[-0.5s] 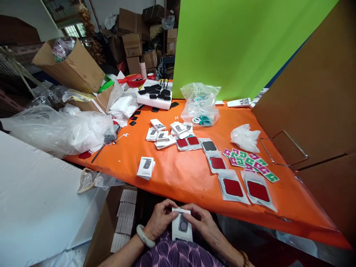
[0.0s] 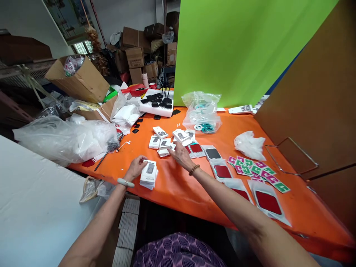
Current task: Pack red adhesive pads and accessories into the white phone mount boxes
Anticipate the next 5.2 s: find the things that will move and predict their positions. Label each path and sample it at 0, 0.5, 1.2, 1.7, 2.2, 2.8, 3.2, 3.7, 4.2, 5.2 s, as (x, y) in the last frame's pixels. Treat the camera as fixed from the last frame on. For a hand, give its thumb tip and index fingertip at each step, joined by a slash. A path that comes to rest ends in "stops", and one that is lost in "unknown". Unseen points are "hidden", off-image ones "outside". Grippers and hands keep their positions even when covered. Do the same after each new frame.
white phone mount box: (165, 143) (178, 197) (182, 214) (183, 214) (191, 231) (191, 237) (189, 233) (190, 233) (190, 240) (184, 222)
red adhesive pad packet: (222, 171) (222, 171) (223, 171) (215, 168) (192, 200) hidden hidden hidden hidden hidden
left hand: (148, 162)/(148, 162) (175, 193)/(174, 182) (185, 207)/(190, 213) (185, 208)/(192, 211) (196, 239)/(203, 229) (196, 240)/(196, 226) (182, 219)/(181, 215) (186, 216)/(182, 209) (187, 223)/(186, 223) (179, 206)/(177, 203)
right hand: (170, 150)/(172, 145) (185, 180)/(178, 183) (220, 161)/(224, 164) (213, 161)/(212, 156) (192, 196)/(190, 188) (193, 226)/(193, 233) (193, 220)/(195, 216) (193, 218)/(196, 214) (194, 226)/(191, 228) (201, 211)/(195, 200)

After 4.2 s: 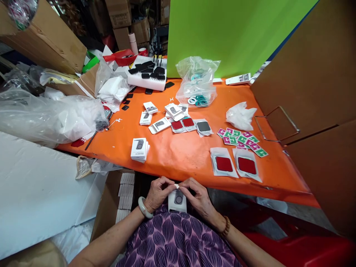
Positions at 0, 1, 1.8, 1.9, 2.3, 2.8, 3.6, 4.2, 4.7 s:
white phone mount box: (177, 199) (173, 186) (138, 146) stops
white phone mount box: (160, 125) (160, 125) (160, 125) (155, 126) (166, 153) (178, 178) (180, 188) (182, 199) (181, 203)
red adhesive pad packet: (224, 163) (224, 163) (224, 163) (224, 163) (224, 163) (224, 163) (195, 158) (186, 177) (179, 186)
left hand: (175, 187)/(174, 187) (168, 174)/(167, 172) (151, 146)/(151, 143) (160, 153)/(160, 149) (161, 152)/(168, 149) (170, 163)/(186, 175) (170, 171)/(190, 186) (171, 183)/(193, 198) (175, 189)/(194, 193)
right hand: (181, 188)/(179, 190) (188, 176)/(183, 168) (166, 127)/(157, 119) (162, 128)/(155, 122) (165, 165)/(165, 153) (218, 149)/(222, 151) (199, 145)/(199, 143) (185, 169)/(186, 171) (181, 191)/(176, 187)

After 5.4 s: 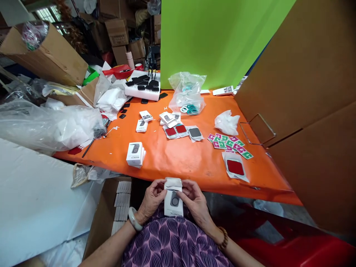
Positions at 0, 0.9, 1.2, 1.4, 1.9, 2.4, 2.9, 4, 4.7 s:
white phone mount box: (174, 199) (175, 203) (176, 202) (175, 204) (172, 196) (135, 149) stops
white phone mount box: (167, 117) (167, 117) (167, 117) (167, 117) (167, 117) (167, 117) (167, 117) (171, 184) (168, 180)
black adhesive pad packet: (195, 133) (195, 133) (195, 133) (195, 133) (195, 133) (195, 133) (193, 133) (194, 148) (197, 151)
left hand: (169, 190)/(167, 183) (173, 191)/(170, 191) (172, 184)/(171, 186) (172, 187)/(170, 191) (168, 182)/(167, 180) (134, 141)/(133, 139) (151, 156)/(150, 151) (160, 171)/(180, 182) (165, 185)/(175, 181)
right hand: (178, 192)/(179, 183) (178, 192)/(175, 192) (176, 184)/(177, 190) (176, 185)/(177, 192) (178, 185)/(174, 181) (207, 154)/(205, 153) (191, 137)/(194, 133) (172, 167)/(167, 170) (194, 143)/(198, 146)

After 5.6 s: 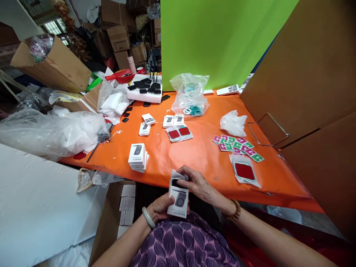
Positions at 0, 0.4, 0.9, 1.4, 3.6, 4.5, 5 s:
white phone mount box: (179, 200) (182, 206) (180, 210) (180, 212) (146, 158) (151, 160) (151, 160)
white phone mount box: (149, 119) (149, 119) (149, 119) (149, 119) (149, 119) (149, 119) (136, 129)
left hand: (173, 200)/(188, 201) (179, 201)/(178, 191) (178, 194)/(174, 197) (179, 199)/(176, 198) (119, 143)/(117, 142) (146, 161)/(145, 161) (151, 165)/(148, 165)
right hand: (178, 182)/(177, 180) (181, 197)/(178, 196) (182, 197)/(182, 200) (183, 200)/(181, 201) (148, 153)/(147, 152) (155, 131)/(155, 125) (137, 124)/(139, 121)

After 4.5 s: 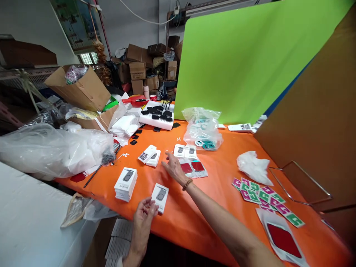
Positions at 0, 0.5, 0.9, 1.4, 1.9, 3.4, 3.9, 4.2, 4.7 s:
white phone mount box: (147, 154) (144, 155) (165, 186) (177, 243) (174, 249) outside outside outside outside
red adhesive pad packet: (197, 166) (197, 166) (197, 166) (198, 167) (204, 185) hidden hidden hidden hidden
left hand: (155, 202)/(152, 199) (160, 210)/(156, 206) (171, 204)/(158, 180) (173, 220)/(182, 223) (170, 227)/(184, 237) outside/(184, 255) (185, 257)/(177, 246) outside (187, 262)/(183, 264)
right hand: (166, 160)/(166, 153) (147, 150)/(149, 146) (169, 178)/(166, 170) (196, 164)/(199, 162) (203, 181)/(207, 177) outside/(194, 255) (193, 262)/(193, 253) outside (190, 262)/outside

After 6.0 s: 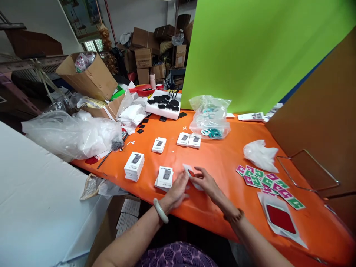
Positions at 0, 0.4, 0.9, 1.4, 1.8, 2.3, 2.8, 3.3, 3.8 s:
white phone mount box: (159, 145) (159, 145) (161, 147) (178, 199) (178, 200) (185, 206) (185, 207) (179, 213) (176, 208)
red adhesive pad packet: (193, 177) (181, 198) (199, 183) (198, 185) (198, 186) (198, 186) (198, 186) (195, 186) (198, 187)
left hand: (187, 171)/(191, 173) (176, 178)/(185, 188) (203, 183)/(202, 175) (174, 179)/(186, 192) (178, 192)/(181, 186) (175, 182)/(185, 193) (178, 187)/(191, 196) (169, 198)/(183, 206) (162, 189)/(178, 192)
right hand: (189, 176)/(192, 169) (175, 147)/(175, 148) (163, 143)/(161, 139) (182, 185)/(177, 173) (190, 223)/(184, 201) (188, 223)/(185, 221) (191, 223)/(189, 225) (196, 175)/(199, 179) (184, 230)/(185, 212)

